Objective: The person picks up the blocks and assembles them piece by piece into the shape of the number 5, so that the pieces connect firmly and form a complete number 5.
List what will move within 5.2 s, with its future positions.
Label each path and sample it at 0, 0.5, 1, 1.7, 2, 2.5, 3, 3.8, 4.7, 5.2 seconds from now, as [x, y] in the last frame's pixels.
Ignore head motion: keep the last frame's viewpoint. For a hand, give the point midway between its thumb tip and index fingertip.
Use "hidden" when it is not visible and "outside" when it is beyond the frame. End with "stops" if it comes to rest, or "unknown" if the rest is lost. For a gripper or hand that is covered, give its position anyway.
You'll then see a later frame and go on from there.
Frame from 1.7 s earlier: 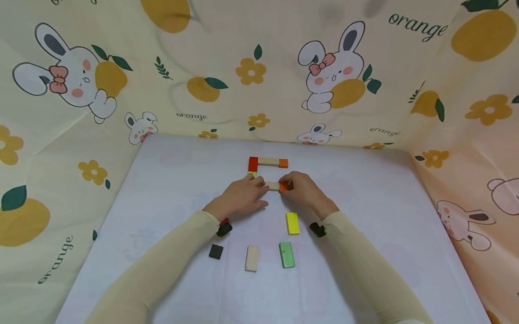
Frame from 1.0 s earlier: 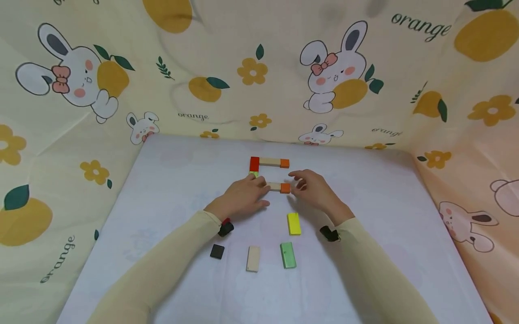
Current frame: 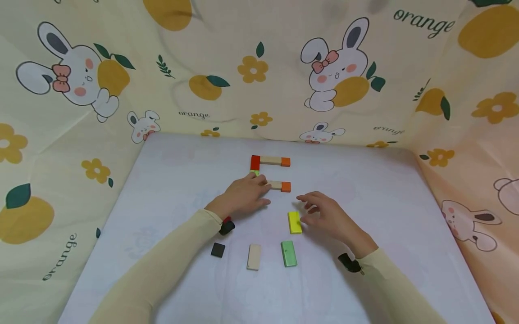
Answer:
yellow rectangular block: [295, 222] [294, 221] [294, 221] [292, 213] [290, 208] [287, 203] [286, 201] stops
right hand: [304, 209] [298, 221] [298, 223] [296, 214] [295, 209] [291, 204] [291, 202] [290, 203] [293, 192] [290, 192]

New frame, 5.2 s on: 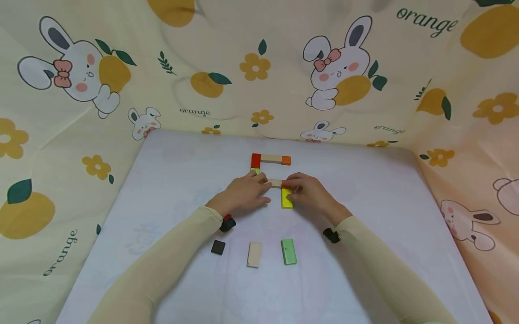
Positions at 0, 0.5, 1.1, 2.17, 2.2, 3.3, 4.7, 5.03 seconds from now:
green rectangular block: [289, 251] [289, 251] [289, 251] [289, 251] [289, 251] [289, 251] [286, 223] [286, 220]
left hand: [276, 194] [277, 193] [278, 192] [288, 245] [289, 247] [296, 253] [294, 228] [293, 226]

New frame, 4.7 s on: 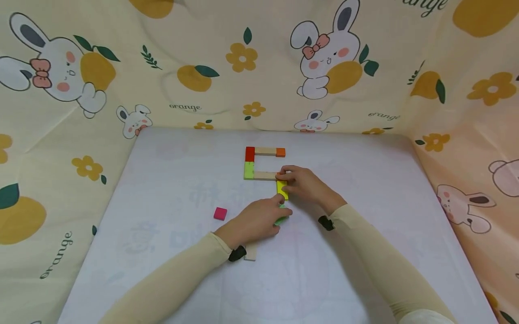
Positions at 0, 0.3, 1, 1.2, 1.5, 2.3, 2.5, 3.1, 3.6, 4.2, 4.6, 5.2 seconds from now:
left hand: [290, 220] [289, 219] [287, 217] [287, 216] [287, 216] [287, 216] [287, 216] [292, 214] [282, 206] [261, 243] [258, 247] [257, 246]
right hand: [284, 183] [284, 183] [284, 183] [284, 183] [284, 184] [284, 186] [283, 186] [284, 186] [297, 190] [296, 214] [293, 215] [289, 214]

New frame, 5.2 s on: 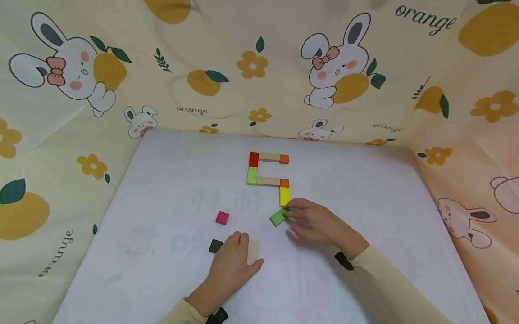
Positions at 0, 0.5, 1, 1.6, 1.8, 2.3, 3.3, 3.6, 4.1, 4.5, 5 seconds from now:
plain wooden rectangular block: [252, 253] [253, 253] [254, 253] [254, 244] [254, 237] [256, 231] [265, 224] stops
left hand: [259, 251] [258, 253] [258, 253] [257, 244] [257, 239] [261, 231] [269, 222] [268, 222] [268, 221] [269, 221] [263, 213]

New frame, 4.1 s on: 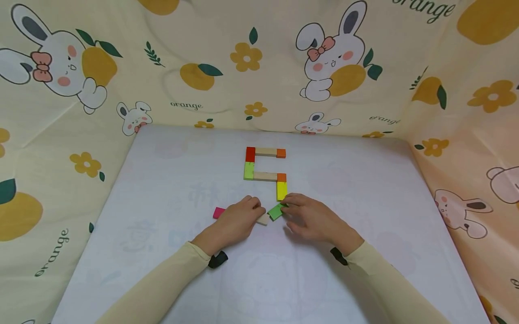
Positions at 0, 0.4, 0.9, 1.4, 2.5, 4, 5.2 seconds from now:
pink square block: [219, 212] [219, 212] [219, 212] [219, 212] [220, 213] [243, 209] [242, 209]
left hand: [266, 216] [266, 216] [260, 209] [230, 214] [228, 214] [251, 210] [220, 243]
right hand: [290, 217] [289, 216] [288, 219] [285, 226] [279, 225] stops

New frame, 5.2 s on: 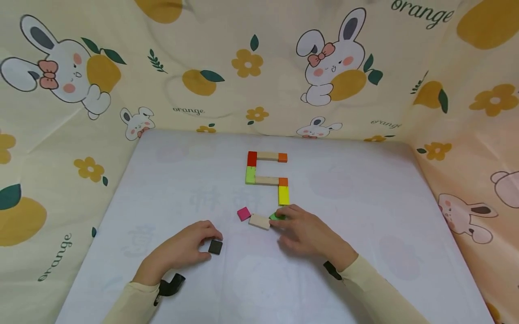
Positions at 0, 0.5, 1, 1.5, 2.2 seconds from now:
black square block: [216, 247] [216, 242] [217, 217] [226, 204] [237, 202]
left hand: [221, 247] [221, 242] [223, 219] [233, 206] [243, 204]
right hand: [281, 230] [280, 230] [280, 230] [279, 229] [294, 213]

